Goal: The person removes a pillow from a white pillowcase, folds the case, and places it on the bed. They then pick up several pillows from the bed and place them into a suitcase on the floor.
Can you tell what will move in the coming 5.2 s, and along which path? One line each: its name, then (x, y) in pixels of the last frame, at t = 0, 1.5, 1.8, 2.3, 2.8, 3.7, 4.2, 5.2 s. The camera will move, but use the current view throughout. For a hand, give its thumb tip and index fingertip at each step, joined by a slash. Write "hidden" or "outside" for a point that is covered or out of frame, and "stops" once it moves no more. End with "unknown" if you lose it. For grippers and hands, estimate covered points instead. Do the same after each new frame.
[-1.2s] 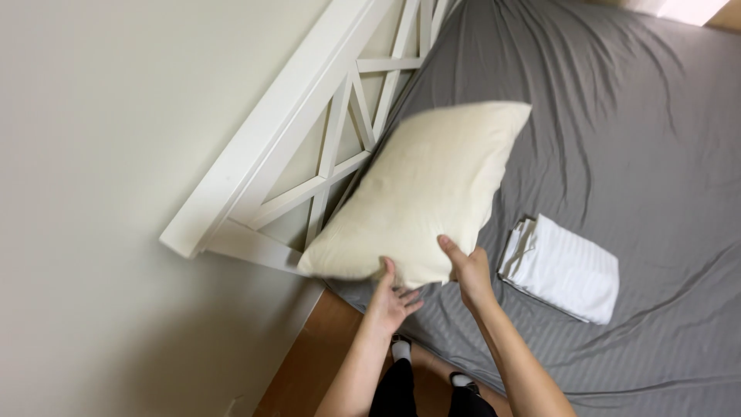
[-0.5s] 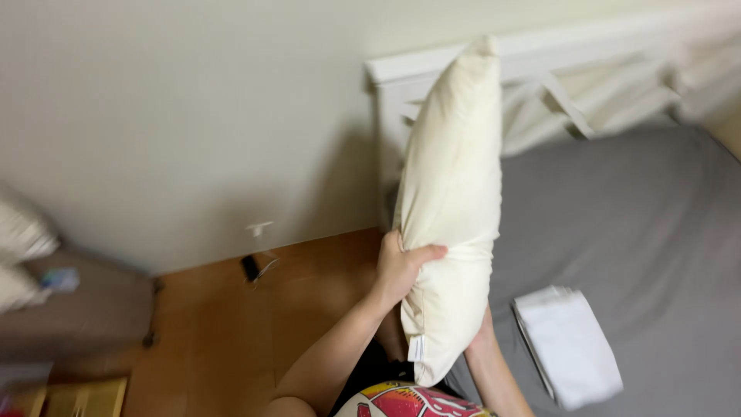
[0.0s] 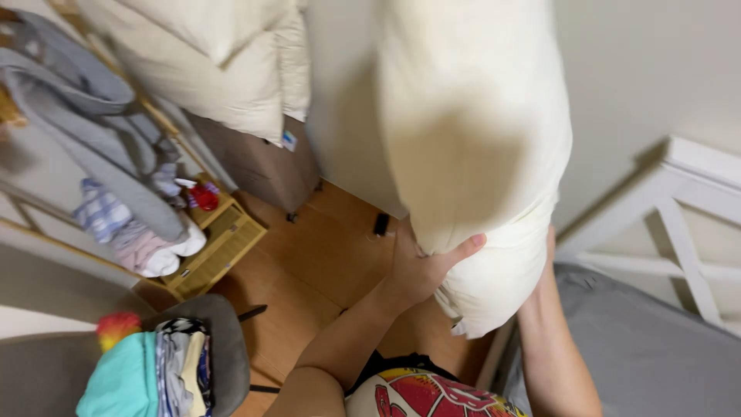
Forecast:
cream pillow: (477, 145) outside outside outside hidden hidden hidden hidden
left hand: (481, 244)/(477, 221) outside outside (92, 32)/(53, 11) (110, 329)/(79, 349) outside outside outside
right hand: (533, 209)/(513, 195) outside outside outside (80, 292)/(42, 305) outside outside outside

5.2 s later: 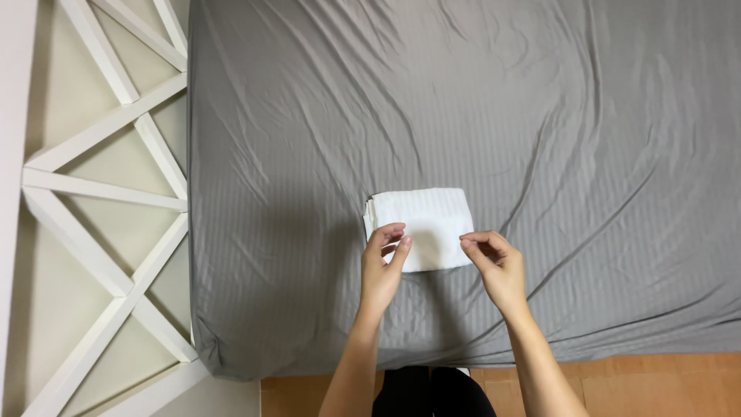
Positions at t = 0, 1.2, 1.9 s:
folded white striped linen: (420, 228) (416, 228) (633, 323)
left hand: (408, 237)/(404, 227) (399, 228)/(386, 223) (598, 299)/(588, 268)
right hand: (465, 242)/(463, 238) (439, 226)/(446, 229) (667, 370)/(662, 354)

